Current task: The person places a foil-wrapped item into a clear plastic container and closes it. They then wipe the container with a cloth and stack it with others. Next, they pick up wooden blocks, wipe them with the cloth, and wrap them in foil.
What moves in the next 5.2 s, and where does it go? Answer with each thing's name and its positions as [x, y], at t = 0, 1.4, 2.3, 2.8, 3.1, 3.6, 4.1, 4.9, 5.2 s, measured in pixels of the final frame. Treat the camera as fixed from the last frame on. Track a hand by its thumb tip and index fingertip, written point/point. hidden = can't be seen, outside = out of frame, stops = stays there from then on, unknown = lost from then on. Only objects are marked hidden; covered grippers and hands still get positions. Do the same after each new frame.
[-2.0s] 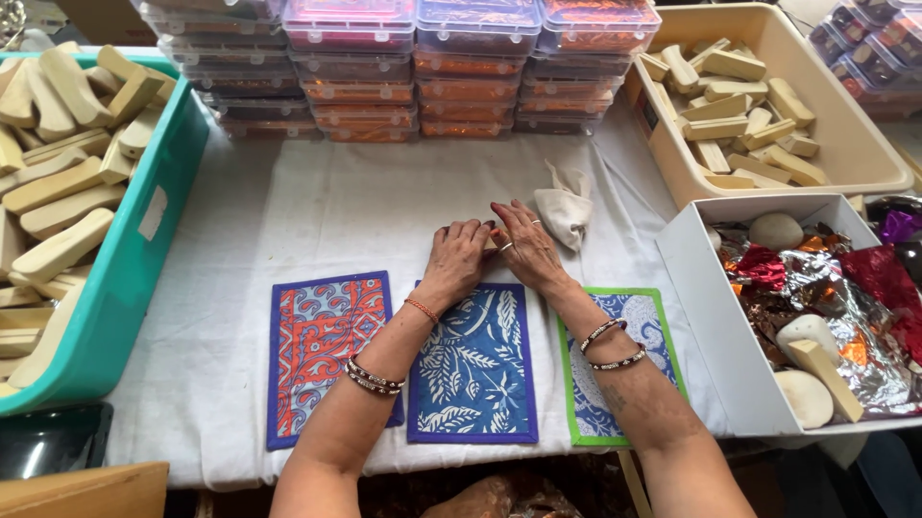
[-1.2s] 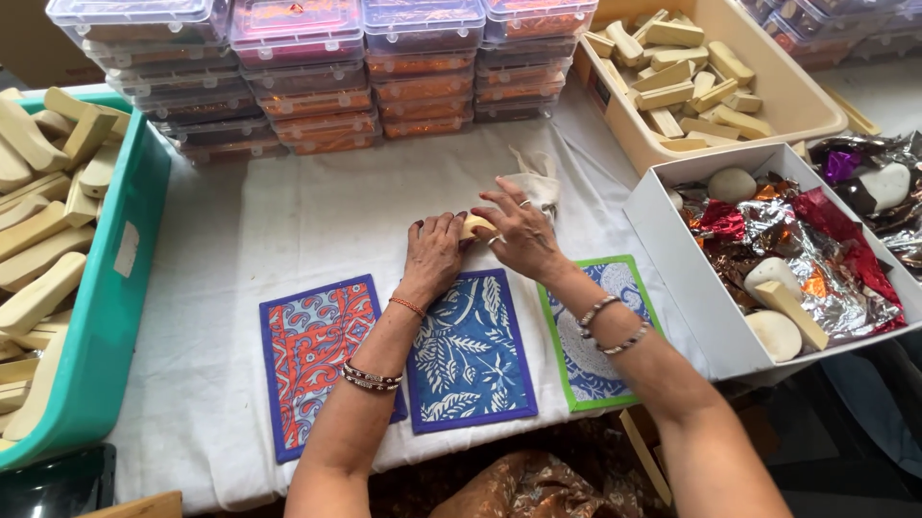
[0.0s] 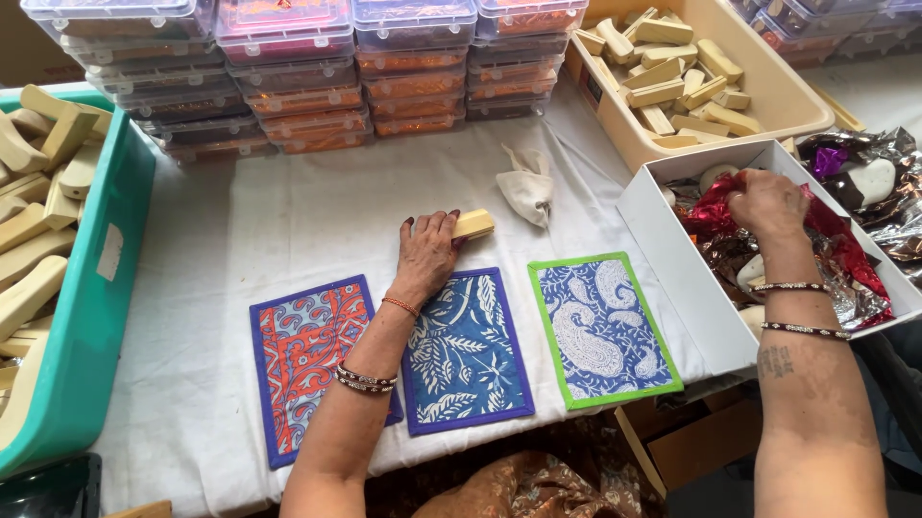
pale wooden block: [470, 224] [470, 223] [470, 226] [467, 223] [443, 200] [410, 187] [475, 213] [468, 219] [466, 219]
red and silver foil sheet: [716, 207] [710, 207] [742, 169] [754, 148] [703, 149] [518, 188] [487, 212] [481, 210] [480, 207]
left hand: [462, 238]/[455, 210] [462, 238]/[455, 209] [463, 239]/[455, 211] [458, 237]/[453, 209] [441, 218]/[428, 192] [414, 204]/[395, 186] [466, 228]/[457, 202] [453, 237]/[452, 195] [453, 233]/[457, 192]
right hand: [729, 198]/[732, 183] [695, 197]/[703, 209] [741, 163]/[748, 165] [786, 139]/[779, 132] [732, 145]/[730, 138] [554, 181]/[545, 168] [508, 206]/[499, 183] [476, 235]/[466, 200] [478, 235]/[463, 198]

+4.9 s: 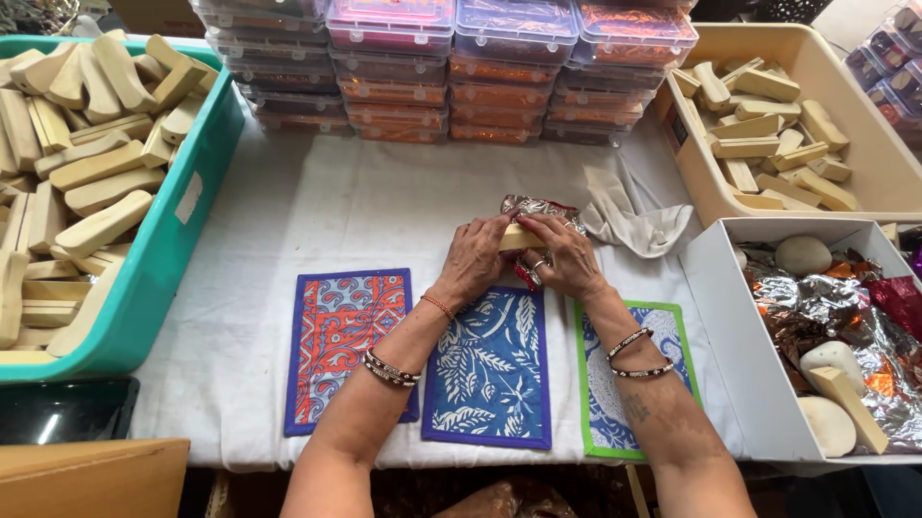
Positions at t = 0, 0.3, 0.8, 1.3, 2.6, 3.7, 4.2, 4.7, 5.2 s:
pale wooden block: [521, 236] [519, 236] [535, 203] [552, 196] [544, 209] [535, 211] [548, 194] [530, 215] [532, 214]
red and silver foil sheet: [537, 230] [536, 227] [538, 234] [523, 219] [500, 211] [493, 227] [506, 215] [516, 207] [509, 204]
left hand: [502, 250]/[511, 209] [503, 247]/[517, 207] [510, 264]/[535, 234] [486, 243]/[491, 235] [467, 208]/[464, 195] [428, 214]/[402, 184] [495, 245]/[467, 227] [475, 230]/[469, 201] [504, 247]/[495, 234]
right hand: [526, 253]/[524, 216] [528, 253]/[521, 213] [545, 225]/[551, 193] [556, 214]/[569, 191] [549, 229]/[565, 200] [539, 230]/[555, 201] [547, 218]/[569, 188] [536, 232]/[550, 201] [538, 232]/[551, 202]

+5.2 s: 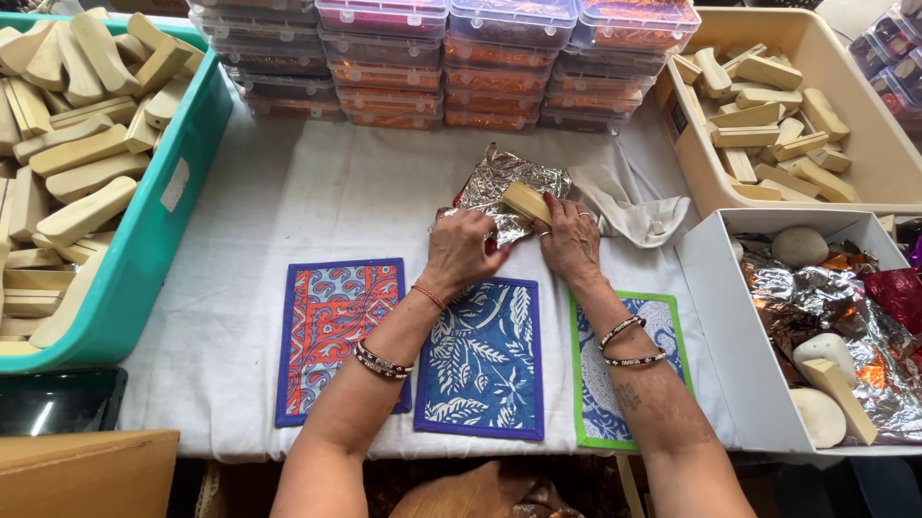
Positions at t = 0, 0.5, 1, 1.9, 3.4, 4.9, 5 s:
pale wooden block: [529, 204] [520, 199] [531, 204] [527, 202] [548, 182] [519, 208] [510, 221]
red and silver foil sheet: [506, 194] [518, 190] [516, 203] [510, 215] [497, 190] [498, 180] [497, 189]
left hand: [500, 238]/[490, 225] [532, 268]/[513, 258] [480, 219]/[475, 218] [470, 225]/[482, 219] [491, 248]/[497, 243] stops
right hand: [535, 223]/[548, 193] [529, 213]/[542, 185] [535, 222]/[551, 195] [533, 221]/[544, 193] [549, 203]/[569, 177] [529, 220]/[537, 192] [524, 231]/[523, 203]

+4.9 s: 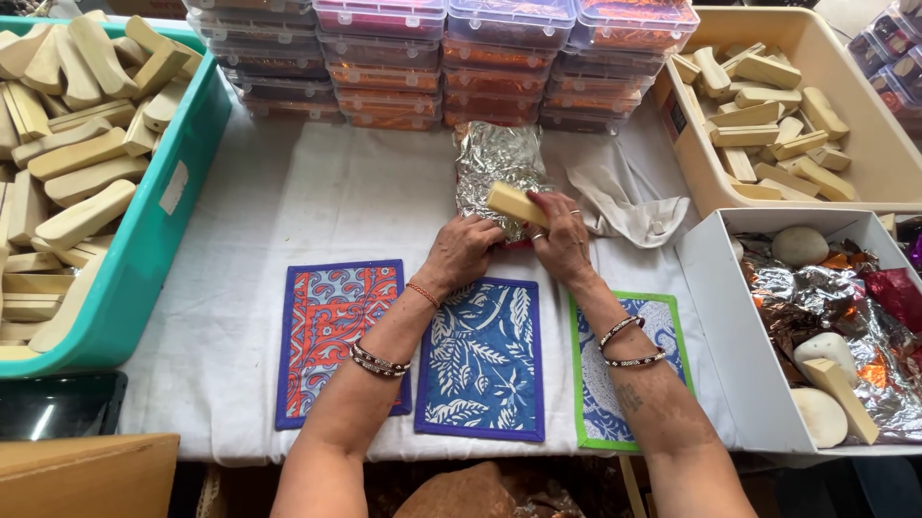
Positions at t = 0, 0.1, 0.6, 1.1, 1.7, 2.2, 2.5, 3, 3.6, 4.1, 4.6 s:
pale wooden block: [519, 206] [511, 219] [515, 221] [553, 197] [529, 196] [510, 208] [511, 217] [513, 226] [502, 220] hidden hidden
red and silver foil sheet: [498, 178] [497, 187] [496, 191] [513, 196] [497, 186] [508, 188] [510, 181] [500, 185] [495, 183] [495, 201] [495, 196]
left hand: [488, 246]/[497, 243] [488, 245]/[497, 242] [499, 250]/[503, 231] [504, 246]/[496, 248] [506, 269]/[499, 246] [497, 260]/[502, 242] [493, 253]/[494, 246] [485, 236]/[492, 222] [489, 219]/[484, 213] [482, 214]/[486, 200] [491, 239]/[499, 218]
right hand: [529, 218]/[537, 190] [524, 229]/[523, 201] [520, 242]/[514, 208] [557, 215]/[575, 190] [532, 215]/[540, 185] [522, 223]/[527, 192] [524, 232]/[522, 202] [515, 244]/[509, 212] [514, 234]/[513, 210] [520, 223]/[517, 217] [525, 215]/[520, 210]

